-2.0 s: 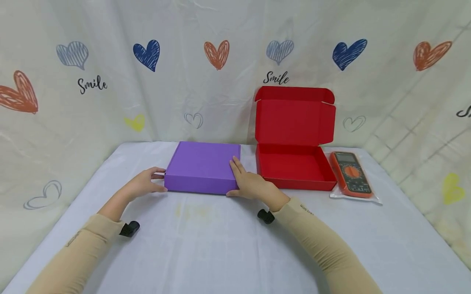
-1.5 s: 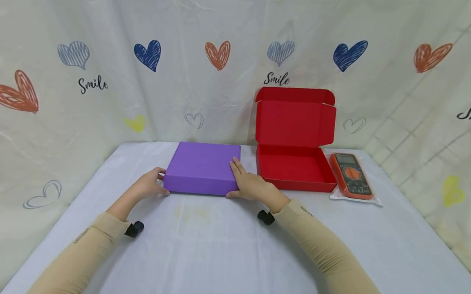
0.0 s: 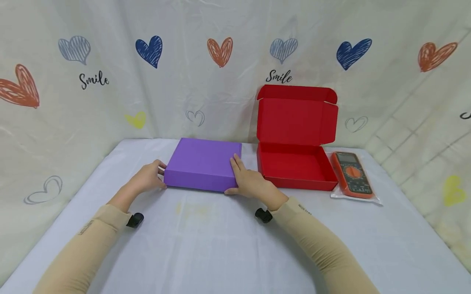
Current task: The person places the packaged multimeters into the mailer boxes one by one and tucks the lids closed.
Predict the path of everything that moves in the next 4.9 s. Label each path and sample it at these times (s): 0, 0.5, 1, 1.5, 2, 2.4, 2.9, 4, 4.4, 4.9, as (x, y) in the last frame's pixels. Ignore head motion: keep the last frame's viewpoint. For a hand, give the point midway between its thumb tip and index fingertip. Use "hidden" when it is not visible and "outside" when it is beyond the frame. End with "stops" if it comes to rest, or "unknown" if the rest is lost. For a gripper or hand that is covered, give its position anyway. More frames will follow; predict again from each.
left hand: (172, 178) (170, 179) (170, 180) (170, 179) (169, 179) (170, 180) (171, 177) (180, 164) (184, 163) (184, 163)
right hand: (234, 176) (233, 175) (234, 175) (234, 175) (234, 175) (234, 175) (233, 175) (246, 185) stops

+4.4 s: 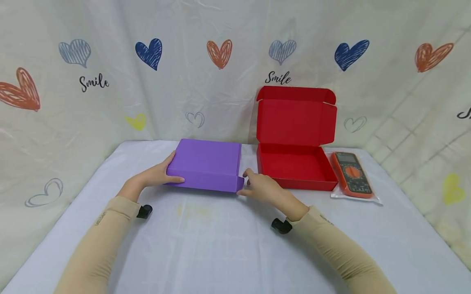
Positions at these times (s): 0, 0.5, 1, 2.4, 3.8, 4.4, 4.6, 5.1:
left hand: (184, 164) (184, 164) (184, 166) (184, 166) (178, 174) (172, 182) stops
right hand: (246, 188) (243, 188) (242, 188) (243, 189) (242, 179) stops

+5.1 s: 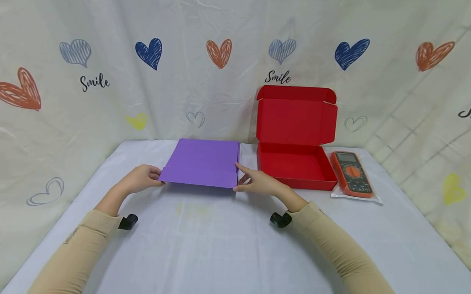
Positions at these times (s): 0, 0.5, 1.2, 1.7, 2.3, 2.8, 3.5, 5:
left hand: (170, 182) (172, 175) (178, 162) (185, 161) (186, 162) (186, 165) (183, 170) (181, 169)
right hand: (240, 176) (241, 176) (238, 171) (234, 168) stops

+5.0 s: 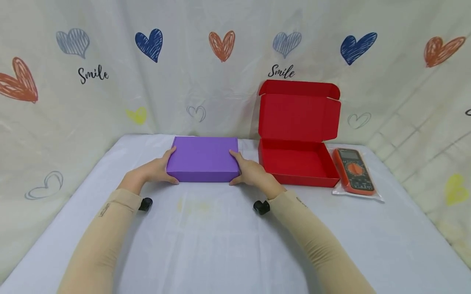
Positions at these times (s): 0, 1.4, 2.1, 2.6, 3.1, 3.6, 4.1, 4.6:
left hand: (182, 164) (181, 164) (181, 162) (182, 162) (180, 159) (182, 150) (203, 137) (222, 126)
right hand: (236, 167) (235, 167) (234, 166) (235, 166) (241, 161) (253, 158) (280, 144) (321, 130)

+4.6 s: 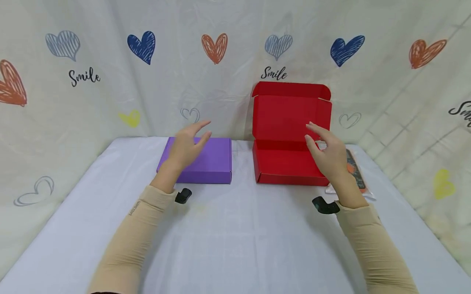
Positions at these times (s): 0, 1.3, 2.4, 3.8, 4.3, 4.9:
orange multimeter in plastic bag: (352, 170) (352, 170) (345, 170) (354, 166) (359, 159) (339, 148)
left hand: (217, 127) (267, 149) (272, 162) stops
right hand: (313, 130) (353, 147) (348, 161) (355, 157) (359, 149) (339, 143)

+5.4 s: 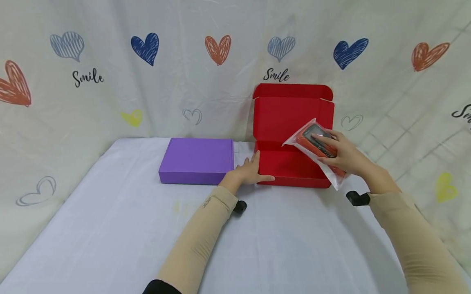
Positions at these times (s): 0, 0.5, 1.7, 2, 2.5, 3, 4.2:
orange multimeter in plastic bag: (322, 149) (311, 149) (294, 155) (293, 156) (289, 157) (288, 159) (289, 163)
right hand: (323, 148) (313, 151) (295, 157) (292, 160) (286, 159) (285, 160) (286, 163)

